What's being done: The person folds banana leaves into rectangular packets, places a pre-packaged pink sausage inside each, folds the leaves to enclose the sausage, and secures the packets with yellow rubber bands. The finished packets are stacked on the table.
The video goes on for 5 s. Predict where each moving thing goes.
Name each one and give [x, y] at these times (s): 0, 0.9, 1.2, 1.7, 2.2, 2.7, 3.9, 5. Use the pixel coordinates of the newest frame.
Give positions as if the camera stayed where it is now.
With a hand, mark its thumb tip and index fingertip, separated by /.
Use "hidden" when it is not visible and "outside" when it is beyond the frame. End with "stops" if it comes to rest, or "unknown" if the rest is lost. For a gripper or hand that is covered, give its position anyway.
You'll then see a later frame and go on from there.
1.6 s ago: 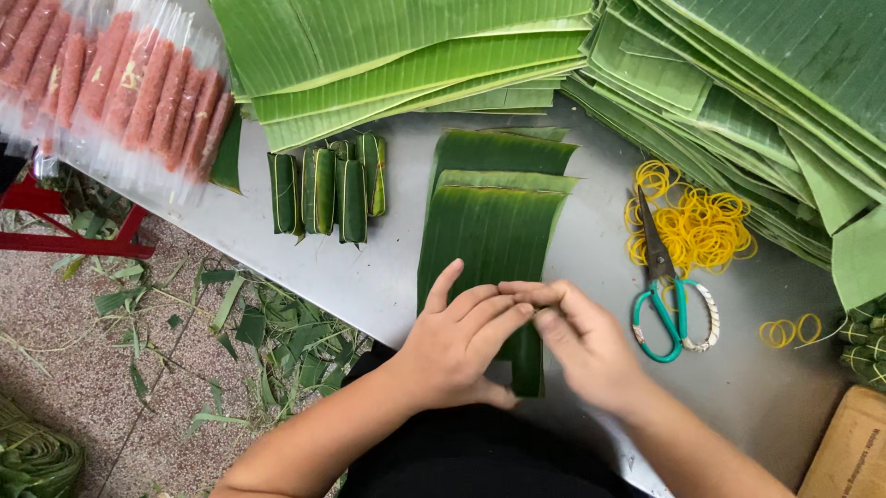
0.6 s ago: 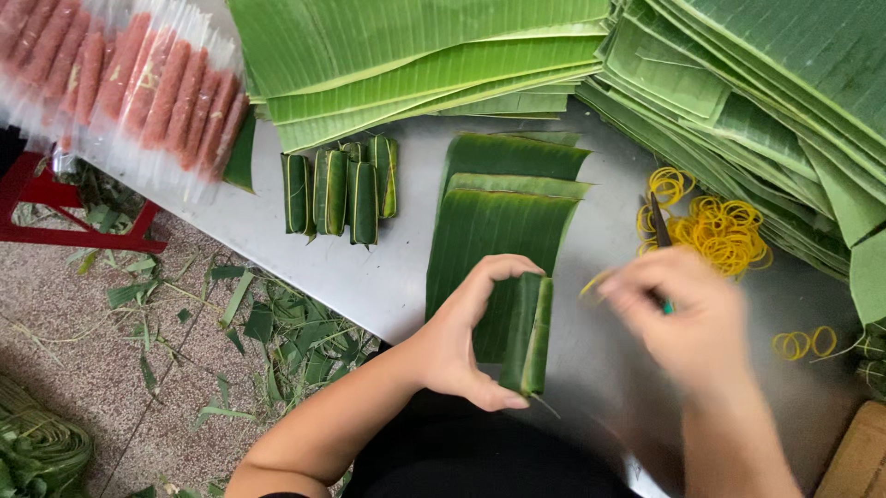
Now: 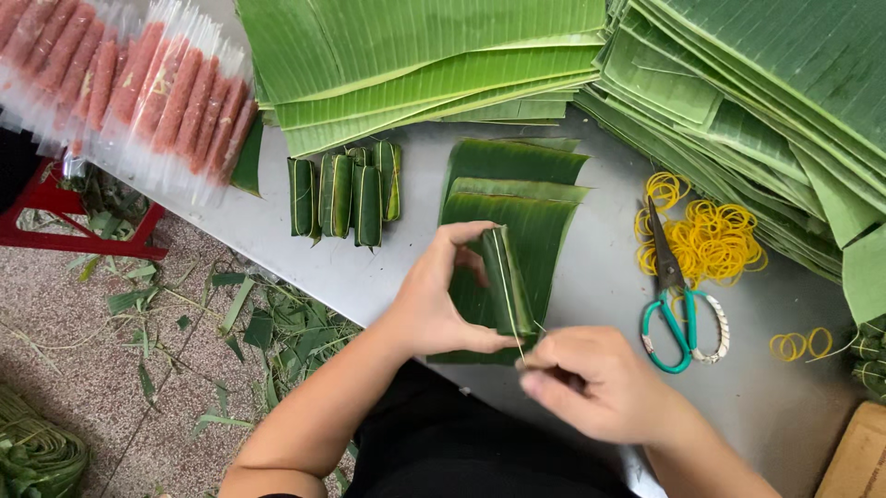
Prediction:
folded banana leaf packet: [507, 284] [514, 324] [520, 341] [397, 320] [304, 197] stops
yellow rubber band: [509, 304] [515, 328] [508, 350] hidden hidden hidden hidden hidden
dark green banana leaf wrapper: [519, 263] [519, 263] [519, 263] [519, 263] [575, 260] [494, 269] stops
large banana leaf: [415, 41] [415, 41] [415, 41] [415, 41] [415, 41] [415, 41] [528, 35] [500, 46]
left hand: [510, 348]/[493, 232] [523, 375]/[497, 270] [523, 402]/[522, 274] [404, 364]/[386, 256] [404, 289]/[397, 268] [450, 287]/[434, 224] [468, 215]/[473, 171] [339, 136]/[357, 126]
right hand: [536, 380]/[541, 373] [534, 355]/[510, 319] [543, 367]/[523, 311] [485, 378]/[483, 321] [597, 321]/[612, 300] [577, 302]/[593, 260] outside [532, 69]/[525, 62]

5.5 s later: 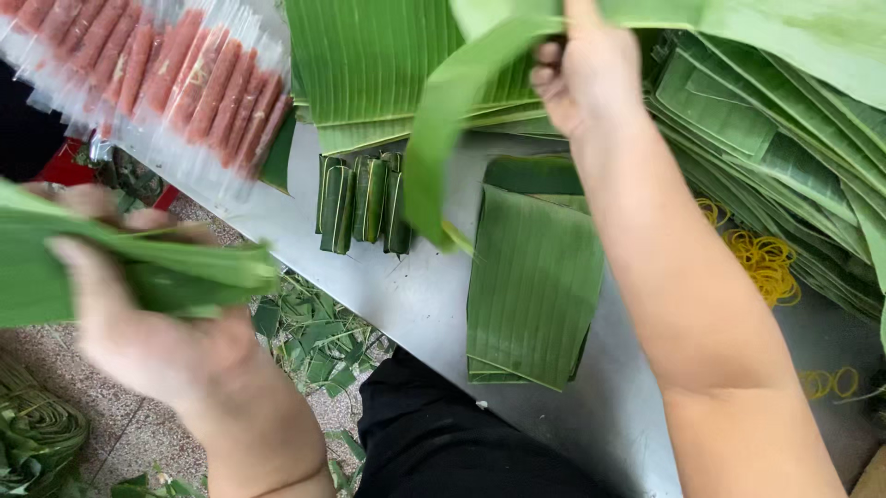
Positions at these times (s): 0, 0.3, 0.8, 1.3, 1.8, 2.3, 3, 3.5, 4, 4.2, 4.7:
large banana leaf: [651, 21] [819, 55] stops
light green banana leaf piece: [125, 256] [321, 187] [516, 400] [546, 363] [564, 318] [605, 260] [550, 267] [552, 270] [550, 280] stops
bunch of wrapped pink sausages: [221, 91] [221, 91] [221, 91] [221, 91] [221, 91] [221, 91] [221, 91] [221, 91] [221, 91] [221, 91] [240, 121]
left hand: [48, 251]/[49, 209] [410, 264]/[422, 243] [515, 272]/[547, 287] [541, 382]/[534, 369] [498, 335]/[467, 326] [355, 241]/[332, 229] [222, 97]/[195, 72] [250, 106]/[229, 93] [477, 312]/[498, 304] [332, 204]/[322, 183] [242, 70]/[203, 34]
right hand: outside/[565, 6] [555, 114]/[554, 81] [539, 404]/[512, 360] [558, 332]/[588, 333] [624, 282]/[610, 267] [602, 327]/[604, 302] [506, 358]/[499, 321] [503, 357]/[502, 323] [554, 340]/[547, 337] [553, 345]/[553, 335] [549, 338]/[552, 331]

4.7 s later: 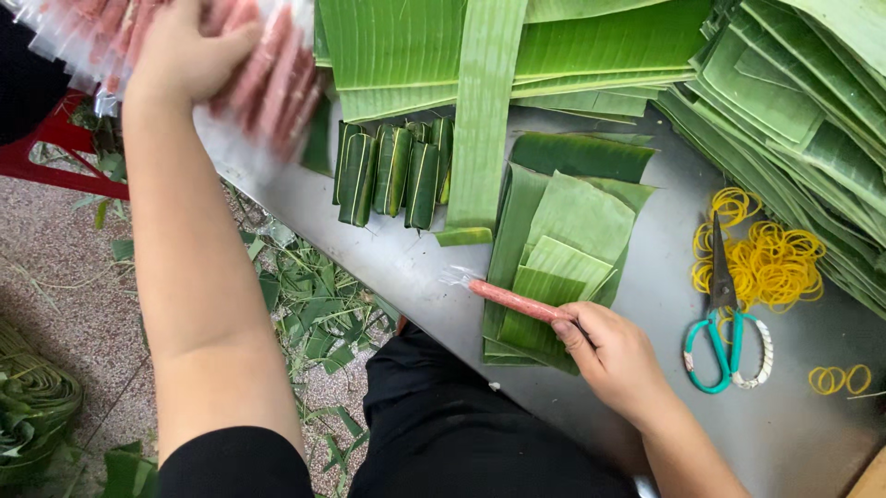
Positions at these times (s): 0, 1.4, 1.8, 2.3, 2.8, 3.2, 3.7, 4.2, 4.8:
dark green banana leaf wrapper: [512, 256] [512, 256] [512, 256] [512, 256] [512, 256] [512, 256] [548, 272] [554, 255] [547, 243]
light green banana leaf piece: [563, 267] [570, 266] [573, 259] [568, 249] [561, 242] [547, 293] [548, 286] hidden hidden
pink sausage in plastic sleeve: [522, 303] [542, 314] hidden hidden hidden hidden hidden hidden hidden
bunch of wrapped pink sausages: [256, 76] [285, 119] stops
left hand: [258, 23]/outside [514, 350]/[527, 311] [523, 323]/[539, 297] [530, 299]/[537, 283] [509, 373]/[520, 352] [515, 329]/[532, 317] [529, 328]/[544, 296] [529, 297]/[539, 274] [550, 267]/[546, 219]
right hand: [557, 324]/[560, 318] [555, 363]/[566, 325] [557, 332]/[563, 303] [567, 310]/[566, 276] [569, 281]/[569, 253] [553, 354]/[553, 309] [551, 328]/[557, 298] [559, 294]/[561, 268] [577, 273]/[578, 235]

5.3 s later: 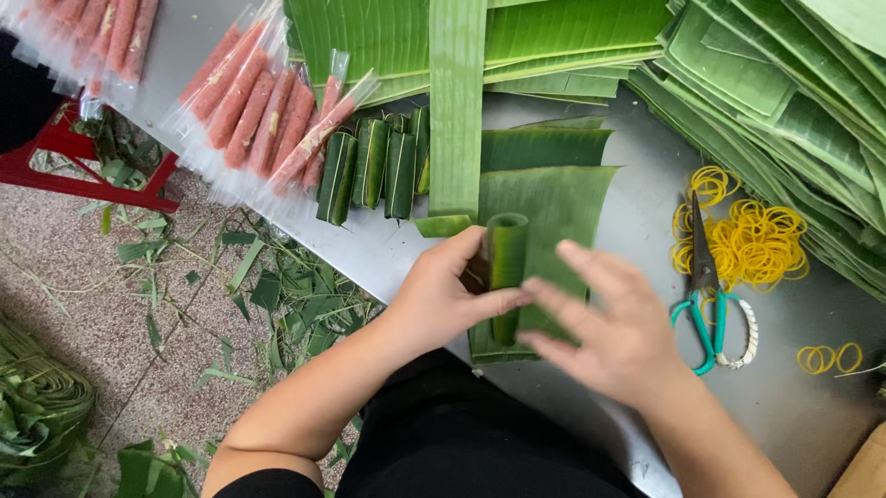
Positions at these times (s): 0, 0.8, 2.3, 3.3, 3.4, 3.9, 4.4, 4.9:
dark green banana leaf wrapper: [507, 277] [524, 311] [551, 347] [552, 343] [546, 333] [522, 282] [474, 238] [524, 321]
yellow rubber band: hidden hidden hidden [639, 282] [579, 286] [526, 303] [498, 307] [537, 333]
left hand: [518, 302]/[508, 255] [525, 359]/[528, 265] [537, 390]/[554, 286] [536, 418]/[552, 281] [522, 403]/[557, 273] [525, 349]/[513, 221] [474, 282]/[493, 218] [536, 377]/[509, 256]
right hand: [532, 333]/[536, 287] [536, 339]/[531, 294] [570, 305]/[552, 293] [670, 293]/[674, 280] [594, 312]/[595, 303] [546, 376]/[556, 376] [535, 387]/[550, 373] [546, 361]/[513, 311]

